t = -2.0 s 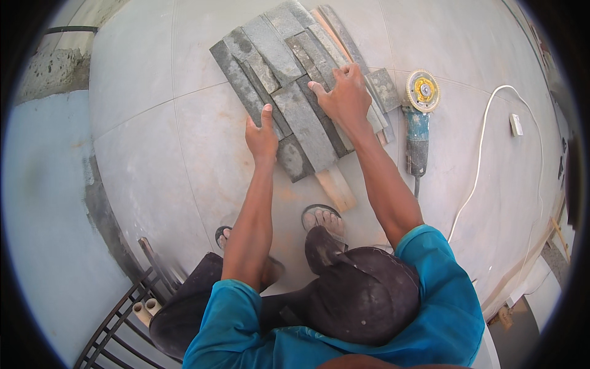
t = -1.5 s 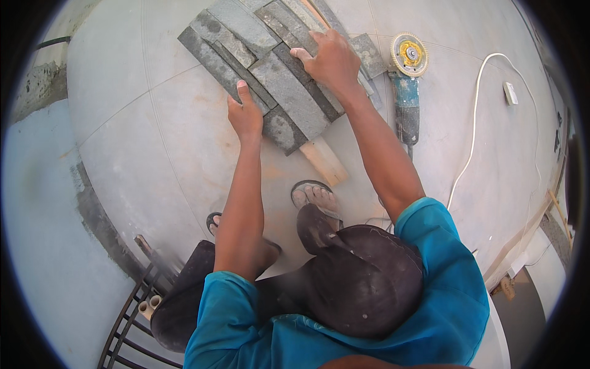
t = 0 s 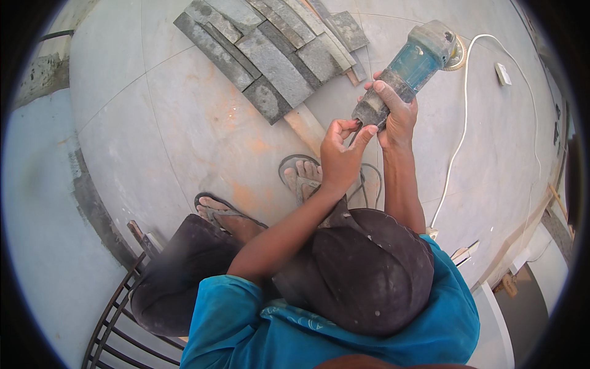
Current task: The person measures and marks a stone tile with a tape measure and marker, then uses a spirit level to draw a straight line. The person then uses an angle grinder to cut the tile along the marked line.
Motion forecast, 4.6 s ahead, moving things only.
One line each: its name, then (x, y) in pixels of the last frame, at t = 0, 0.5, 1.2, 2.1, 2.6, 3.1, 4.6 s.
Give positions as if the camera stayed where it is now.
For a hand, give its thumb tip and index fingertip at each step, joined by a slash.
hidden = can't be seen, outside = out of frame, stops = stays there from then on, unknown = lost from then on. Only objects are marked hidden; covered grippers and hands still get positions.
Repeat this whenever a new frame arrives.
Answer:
blue angle grinder: (408, 72) (386, 47) (213, 8) (210, 4) (210, 4) (212, 5) (222, 12)
gray stacked-stone tile: (261, 48) (261, 48) (259, 53) (254, 52) (254, 53) (254, 54) (250, 59)
left hand: (372, 128)/(356, 124) (339, 98)/(322, 101) (233, 49)/(218, 70) (232, 49)/(217, 70) (233, 49)/(215, 71) (232, 49)/(215, 70) (227, 47)/(216, 67)
right hand: (377, 84)/(382, 76) (354, 69)/(366, 52) (220, 34)/(236, 9) (214, 29)/(234, 7) (215, 28)/(235, 7) (215, 29)/(236, 8) (227, 38)/(246, 20)

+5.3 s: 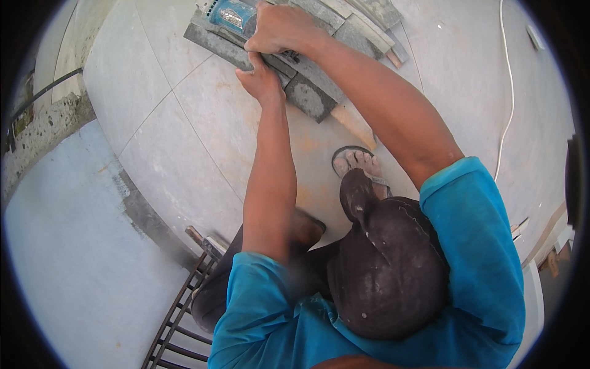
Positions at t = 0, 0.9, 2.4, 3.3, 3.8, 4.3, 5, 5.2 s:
blue angle grinder: (238, 18) (251, 24) (277, 38) (287, 44) (289, 45) (291, 46) (295, 49) (301, 51)
right hand: (257, 47)/(267, 23) (274, 54)/(276, 31) (299, 76)/(301, 47) (310, 85)/(311, 55) unknown

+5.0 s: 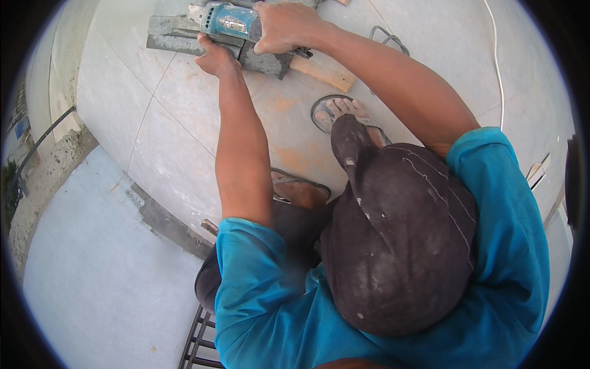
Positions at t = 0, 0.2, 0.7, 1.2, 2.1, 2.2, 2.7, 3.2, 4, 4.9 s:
blue angle grinder: (235, 21) (241, 20) (249, 26) (258, 27) (268, 30) (269, 30) (272, 32) (253, 33) (163, 17) (163, 13)
gray stacked-stone tile: (235, 41) (236, 39) (234, 40) (235, 39) (234, 40) (234, 40) (236, 40) (237, 13) (234, 29) (233, 29)
left hand: (198, 35)/(200, 55) (199, 34)/(201, 53) (199, 35)/(200, 54) (201, 34)/(200, 54) (198, 37)/(206, 51) (198, 35)/(204, 51) (200, 35)/(202, 53) (201, 35)/(201, 56) (211, 36)/(211, 58) (211, 37)/(210, 60)
right hand: (265, 48)/(266, 22) (269, 48)/(271, 22) (281, 53)/(278, 27) (288, 53)/(288, 28) (297, 57)/(296, 29) (298, 56)/(297, 28) (301, 59)/(297, 25) (285, 60)/(279, 22) (184, 29)/(187, 8) (182, 27)/(189, 7)

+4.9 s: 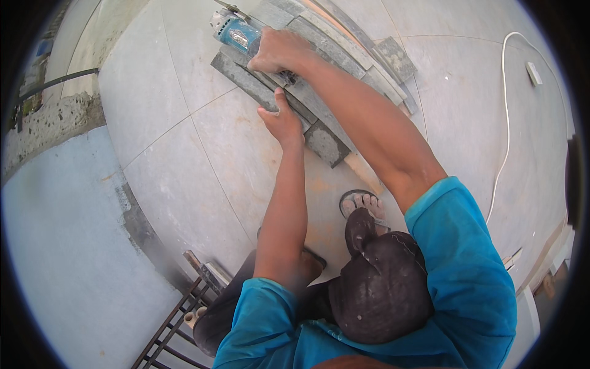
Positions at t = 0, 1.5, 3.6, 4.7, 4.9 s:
right hand: (259, 67)/(269, 45) (264, 72)/(275, 51) (271, 71)/(277, 60) (265, 71)/(274, 59) (264, 70)/(272, 61)

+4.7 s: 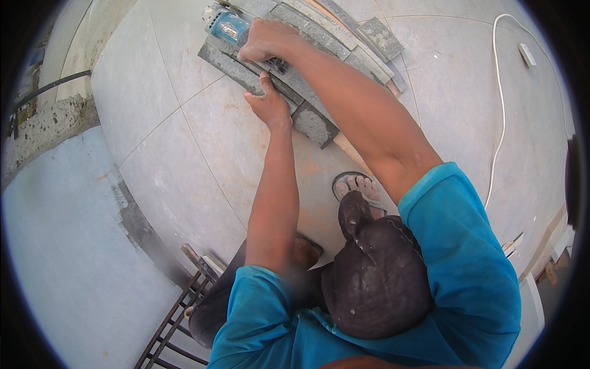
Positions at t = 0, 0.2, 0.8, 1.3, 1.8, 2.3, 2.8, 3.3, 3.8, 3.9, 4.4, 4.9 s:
blue angle grinder: (234, 30) (233, 31) (240, 34) (235, 33) (236, 31) (240, 34) (242, 35) (240, 34) (238, 33) (239, 34) (246, 37) (245, 37)
right hand: (251, 57)/(260, 46) (250, 56)/(259, 47) (260, 59)/(267, 51) (251, 60)/(261, 50) (250, 61)/(260, 49) (259, 61)/(266, 52) (260, 64)/(267, 53) (255, 63)/(266, 52) (258, 61)/(263, 50) (258, 62)/(263, 50) (263, 65)/(272, 53) (262, 67)/(273, 56)

